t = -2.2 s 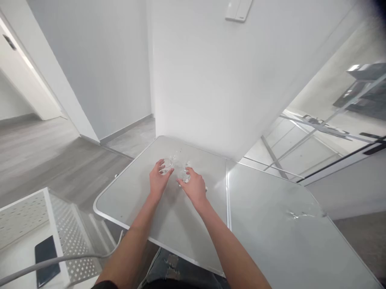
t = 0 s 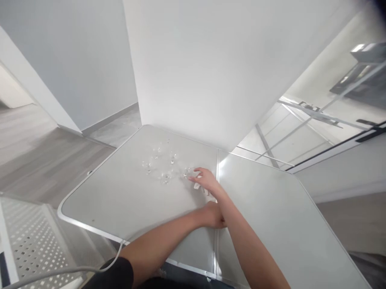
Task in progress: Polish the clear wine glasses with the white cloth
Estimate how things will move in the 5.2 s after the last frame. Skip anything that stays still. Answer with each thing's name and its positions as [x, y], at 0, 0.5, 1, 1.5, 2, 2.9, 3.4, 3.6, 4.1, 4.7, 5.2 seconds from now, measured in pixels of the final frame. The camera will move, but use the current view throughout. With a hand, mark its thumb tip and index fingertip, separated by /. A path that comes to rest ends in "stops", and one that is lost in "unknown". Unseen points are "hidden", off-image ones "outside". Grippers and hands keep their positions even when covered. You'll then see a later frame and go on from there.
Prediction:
white cloth: [205, 193] [228, 193] [227, 193] [228, 186] [228, 189] [227, 188] [230, 187] [226, 186] [225, 182] [229, 180] [225, 182]
clear wine glass: [189, 172] [186, 170] [186, 170] [186, 170] [186, 170] [186, 170] [186, 170] [186, 170] [186, 170] [187, 165] [209, 179]
left hand: [230, 223]/[227, 221] [230, 200]/[219, 204] [221, 186]/[214, 195] [222, 183]/[222, 183] [215, 177]/[212, 179] [212, 179]/[217, 177] [218, 185]/[216, 183] [219, 185]/[216, 188] [218, 188]/[222, 184] [202, 166]/[189, 153] [218, 188]/[216, 172]
right hand: [193, 177]/[195, 174] [233, 187]/[228, 176] [231, 184]/[226, 180] [239, 179]/[231, 179] [251, 185]/[251, 190] [248, 185]/[244, 176] [245, 185]/[246, 188] [237, 180]/[238, 189] [234, 179]/[230, 178] [238, 179]/[235, 177] [228, 185]/[227, 178]

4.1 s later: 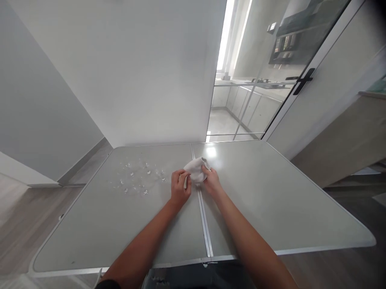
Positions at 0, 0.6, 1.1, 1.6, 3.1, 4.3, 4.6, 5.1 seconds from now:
white cloth: [195, 170] [202, 167] [194, 170] [199, 172] [200, 171] [208, 173] [197, 168] [189, 175]
clear wine glass: [161, 175] [161, 170] [187, 174] [193, 175] [193, 174] [202, 174] [193, 166] [184, 168]
left hand: [190, 178]/[192, 173] [171, 165]/[154, 159] [193, 178]/[187, 165] [199, 183]/[192, 172] [198, 181]/[192, 170] [198, 183]/[196, 188] [193, 175]/[194, 181] [190, 172]/[182, 169]
right hand: [202, 165]/[202, 165] [207, 163]/[207, 163] [197, 172]/[195, 166] [204, 165]/[200, 156] [205, 162]/[201, 158] [209, 160]/[201, 162] [205, 162]/[197, 162] [191, 169]/[188, 165]

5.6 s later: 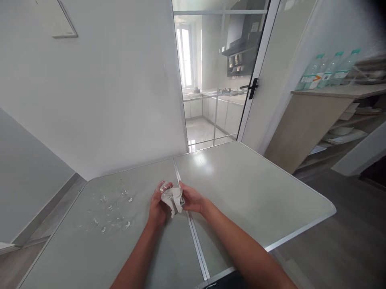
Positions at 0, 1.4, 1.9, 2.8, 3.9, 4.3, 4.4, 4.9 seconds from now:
white cloth: [173, 199] [178, 189] [185, 184] [176, 192] [211, 176] [174, 199] [139, 220] [159, 199]
clear wine glass: [166, 191] [162, 190] [163, 188] [161, 191] [208, 169] stops
clear wine glass: [125, 222] [125, 222] [125, 222] [125, 222] [125, 222] [125, 222] [125, 222] [154, 187]
left hand: [159, 190]/[163, 183] [167, 196]/[156, 187] [163, 193]/[154, 186] [172, 195]/[159, 185] [174, 195]/[178, 198] [171, 194]/[176, 197] unknown
right hand: [178, 183]/[172, 197] [176, 188]/[175, 184] [186, 175]/[183, 182] [176, 196]/[171, 186] [207, 175]/[211, 173] [169, 201]/[170, 196] [131, 222]/[129, 209] [152, 192]/[157, 193]

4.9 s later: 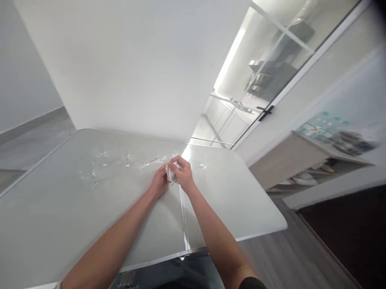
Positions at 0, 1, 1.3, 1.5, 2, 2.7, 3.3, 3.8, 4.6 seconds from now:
white cloth: [171, 173] [190, 171] [191, 175] [188, 174] [187, 169] [178, 176] [172, 176] [173, 176] [178, 173]
clear wine glass: [163, 161] [170, 169] [175, 174] [175, 172] [178, 168] [171, 171] [168, 174] [169, 173] [173, 172]
left hand: [172, 167]/[173, 167] [167, 164]/[173, 163] [173, 168]/[178, 168] [171, 167]/[175, 166] [172, 168]/[171, 164] [168, 165]/[172, 164] [164, 164]/[168, 166] [166, 165]/[170, 167] [170, 166]/[173, 168]
right hand: [168, 164]/[169, 166] [195, 164]/[193, 160] [197, 166]/[192, 164] [192, 168]/[190, 164] [188, 174]/[188, 165] [184, 171]/[185, 160] [169, 182]/[174, 163] [172, 185]/[176, 164] [177, 181]/[177, 165]

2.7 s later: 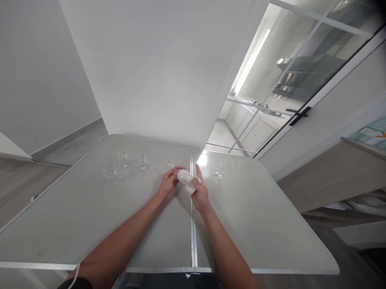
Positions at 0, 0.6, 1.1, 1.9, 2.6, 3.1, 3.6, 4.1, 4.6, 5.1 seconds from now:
white cloth: [188, 181] [181, 181] [182, 181] [188, 178] [206, 177] [212, 170] [196, 174] [201, 175] [205, 174] [202, 178]
clear wine glass: [182, 176] [179, 178] [180, 178] [184, 177] [200, 178] [190, 171] [193, 173] [198, 175] [200, 175] [196, 180]
left hand: [177, 170]/[182, 169] [175, 169]/[178, 171] [176, 170]/[181, 172] [180, 171]/[184, 173] [191, 182]/[196, 190] [189, 180]/[191, 185] [190, 180]/[188, 189] [194, 183]/[190, 192] [195, 182]/[190, 193] [190, 187]/[186, 191]
right hand: [193, 177]/[196, 166] [178, 187]/[184, 168] [180, 190]/[186, 169] [186, 187]/[187, 170] [209, 173]/[208, 167] [217, 172]/[219, 166] [204, 173]/[194, 172] [196, 174]/[204, 168] [198, 176]/[204, 167] [197, 178]/[197, 180]

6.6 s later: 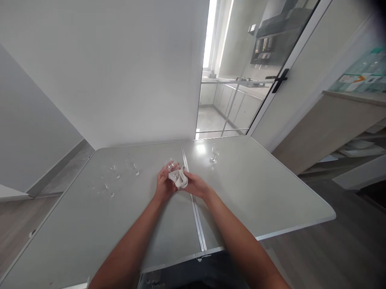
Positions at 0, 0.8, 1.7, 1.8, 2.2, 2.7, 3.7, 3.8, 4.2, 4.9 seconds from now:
white cloth: [179, 178] [179, 180] [180, 179] [181, 177] [186, 170] [186, 173] [193, 177] [191, 177] [186, 183] [178, 180]
clear wine glass: [173, 169] [171, 171] [173, 170] [172, 169] [164, 170] [161, 172] [162, 172] [161, 172] [160, 171] [162, 173]
left hand: [168, 169]/[173, 162] [173, 173]/[171, 163] [172, 171]/[173, 163] [171, 171]/[172, 163] [168, 168]/[163, 165] [172, 169]/[168, 168] [172, 170]/[170, 168] [172, 170]/[170, 168] [170, 170]/[168, 168] [175, 172]/[171, 170]
right hand: [182, 174]/[177, 179] [178, 183]/[178, 181] [178, 174]/[179, 178] unknown

